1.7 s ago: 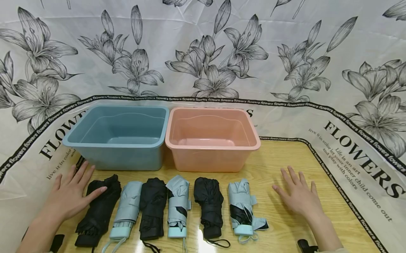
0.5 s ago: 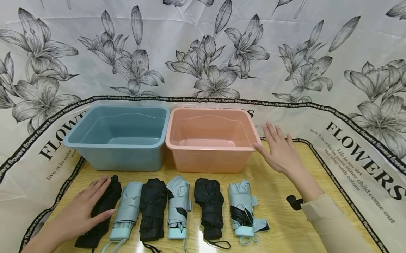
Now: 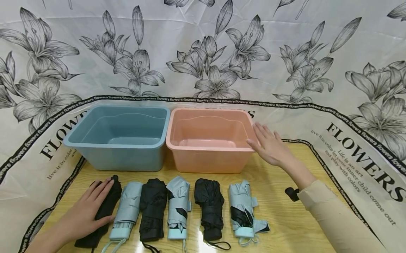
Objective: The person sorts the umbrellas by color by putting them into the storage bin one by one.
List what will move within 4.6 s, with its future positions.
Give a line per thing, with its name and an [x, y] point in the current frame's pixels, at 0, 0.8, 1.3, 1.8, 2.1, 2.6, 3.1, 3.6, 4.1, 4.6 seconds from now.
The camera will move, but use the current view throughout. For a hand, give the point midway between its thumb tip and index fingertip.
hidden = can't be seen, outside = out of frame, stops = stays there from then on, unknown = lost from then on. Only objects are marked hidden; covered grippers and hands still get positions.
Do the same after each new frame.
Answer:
black folded umbrella: [105, 207] [106, 206] [107, 204] [105, 204] [103, 203] [95, 185] [96, 156] [110, 123] [124, 115] [138, 118]
left hand: [123, 197] [124, 195] [124, 195] [123, 194] [120, 192] [110, 172] [103, 142] [113, 108] [127, 100] [143, 103]

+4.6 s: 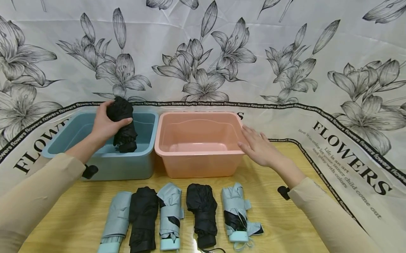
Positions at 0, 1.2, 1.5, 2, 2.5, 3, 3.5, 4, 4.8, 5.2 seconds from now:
black folded umbrella: [124, 125] [141, 136] [142, 136] [141, 141] [136, 146] stops
left hand: [129, 109] [154, 130] [154, 134] [156, 139] [154, 135] [145, 134] [131, 153] [124, 184] [131, 200] [134, 202]

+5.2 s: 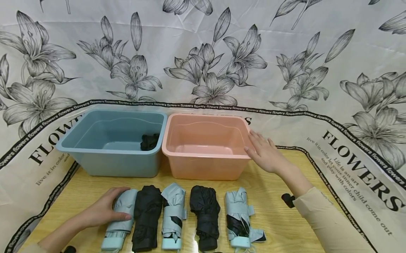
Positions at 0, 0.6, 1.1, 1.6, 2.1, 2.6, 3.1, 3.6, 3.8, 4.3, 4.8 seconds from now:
light blue folded umbrella: [121, 219] [121, 219] [118, 219] [114, 211] [119, 196] [139, 178] [160, 149] [176, 121] [181, 118] [189, 126] [194, 135]
left hand: [139, 200] [139, 201] [134, 199] [127, 192] [129, 176] [146, 161] [164, 135] [180, 108] [186, 105] [197, 112] [204, 125]

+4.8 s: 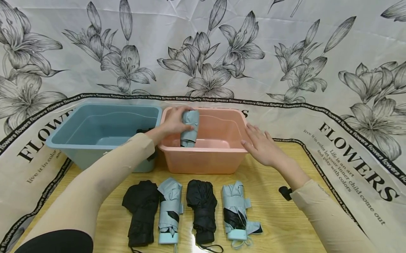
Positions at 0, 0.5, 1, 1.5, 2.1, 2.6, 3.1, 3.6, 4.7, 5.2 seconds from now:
light blue folded umbrella: [190, 129] [193, 136] [194, 140] [193, 142] [185, 142] stops
left hand: [200, 118] [202, 132] [200, 138] [200, 141] [209, 130] [197, 129] [167, 152] [156, 178] [159, 194] [160, 193]

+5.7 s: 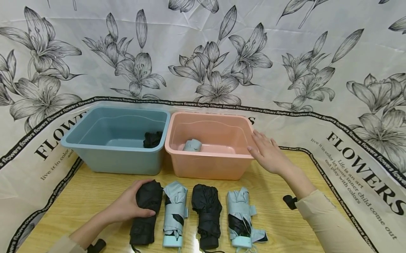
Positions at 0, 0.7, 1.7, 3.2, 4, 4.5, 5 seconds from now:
black folded umbrella: [146, 212] [137, 189] [116, 114] [138, 133] [134, 136] [126, 141] [126, 141]
left hand: [161, 193] [148, 171] [118, 99] [149, 132] [144, 137] [146, 128] [154, 122]

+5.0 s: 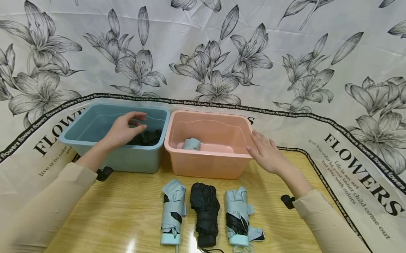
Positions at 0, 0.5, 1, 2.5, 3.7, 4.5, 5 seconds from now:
light blue folded umbrella with black patches: [173, 212] [173, 212] [173, 212] [174, 213] [171, 211] [184, 175] [196, 133]
left hand: [153, 120] [163, 136] [177, 171] [190, 196] [187, 190] [194, 155] [204, 116]

